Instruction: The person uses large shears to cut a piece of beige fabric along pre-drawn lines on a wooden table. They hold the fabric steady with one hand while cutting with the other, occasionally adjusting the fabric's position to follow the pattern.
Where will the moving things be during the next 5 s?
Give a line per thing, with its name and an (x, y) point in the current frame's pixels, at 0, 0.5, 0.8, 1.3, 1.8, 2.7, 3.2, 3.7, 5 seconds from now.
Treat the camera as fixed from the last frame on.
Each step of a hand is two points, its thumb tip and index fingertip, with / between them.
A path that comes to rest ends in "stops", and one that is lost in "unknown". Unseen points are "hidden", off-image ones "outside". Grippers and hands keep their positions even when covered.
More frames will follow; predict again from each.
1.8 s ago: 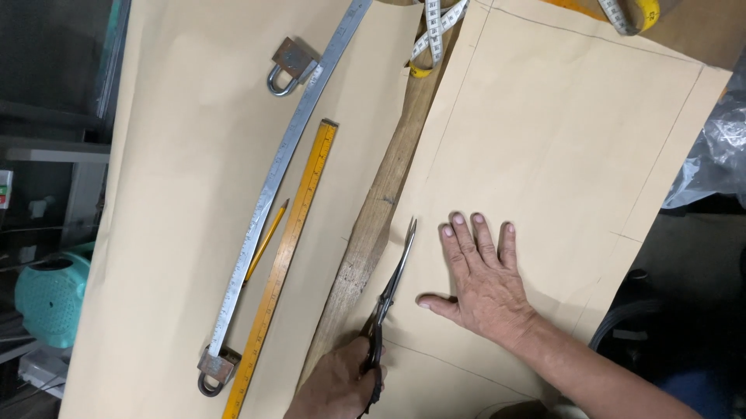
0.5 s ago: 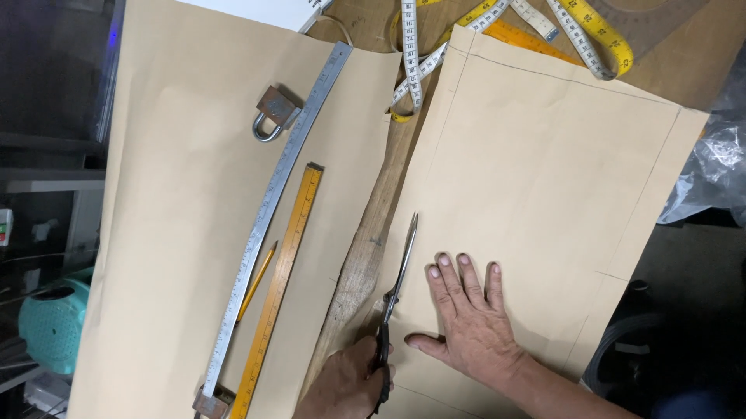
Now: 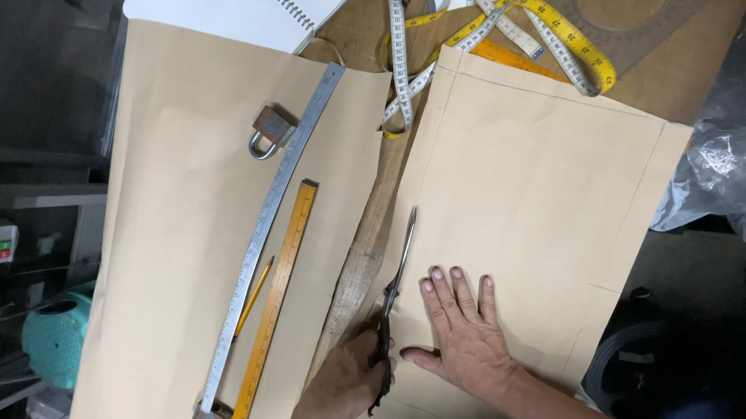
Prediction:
large metal shears with black handles: (389, 297) (391, 308) (385, 350) (393, 338) (397, 335) (408, 311) (410, 302) (416, 284) (430, 244)
beige pattern piece with drawn lines: (513, 268) (505, 267) (499, 307) (509, 324) (508, 326) (513, 333) (499, 321) stops
left hand: (388, 359)/(394, 350) (387, 369)/(392, 370) outside/(374, 401) (389, 406)/(381, 405) (386, 401)/(402, 390) (401, 370)/(411, 357) (401, 365)/(414, 355) (405, 347)/(418, 346) (430, 298)/(435, 307)
right hand: (401, 356)/(425, 281) (401, 368)/(426, 293) (409, 405)/(425, 341) (434, 291)/(450, 221) (433, 289)/(453, 219) (434, 289)/(461, 214) (459, 213)/(469, 188) (460, 219)/(480, 163) (469, 182)/(478, 134)

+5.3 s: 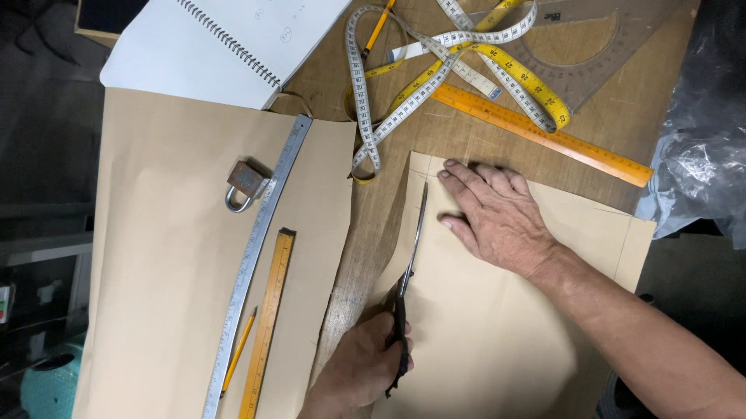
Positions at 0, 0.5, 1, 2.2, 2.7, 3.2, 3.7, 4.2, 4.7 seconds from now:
large metal shears with black handles: (404, 282) (408, 270) (413, 254) outside outside outside stops
beige pattern piece with drawn lines: (501, 343) (501, 343) (501, 343) (501, 343) (501, 343) (501, 343) (442, 381) outside outside
narrow beige offcut strip: hidden hidden (399, 240) outside (637, 388) outside outside stops
left hand: (403, 338)/(415, 343) (406, 325)/(416, 330) (410, 312)/(422, 311) outside outside outside outside outside outside
right hand: (442, 220)/(444, 173) (443, 220)/(445, 173) (445, 221)/(447, 174) (348, 357)/(341, 348) outside outside outside outside outside

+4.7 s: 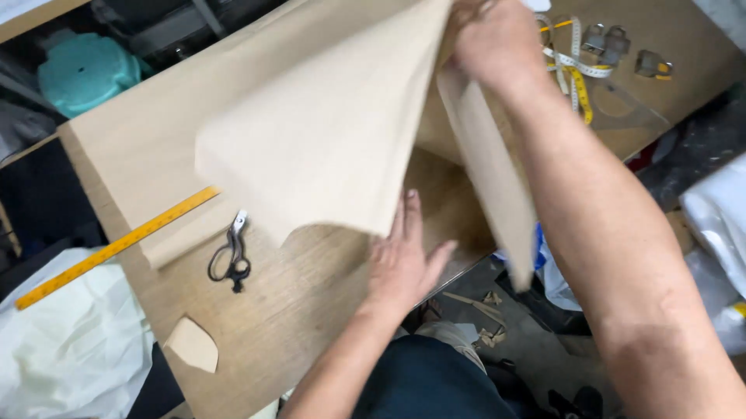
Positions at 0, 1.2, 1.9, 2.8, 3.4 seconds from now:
beige pattern piece with drawn lines: (350, 122) (421, 191) (424, 174) stops
yellow pencil: (344, 96) (344, 96) (344, 96) (331, 100) (299, 212)
left hand: (457, 242)/(413, 194) (304, 227)/(308, 228) (347, 231)/(321, 212) (329, 240)/(296, 234) (313, 255)/(286, 242)
right hand: (471, 23)/(457, 37) (417, 226)/(418, 213) (417, 224)/(422, 189) (343, 96)/(341, 96) (282, 222)/(275, 226)

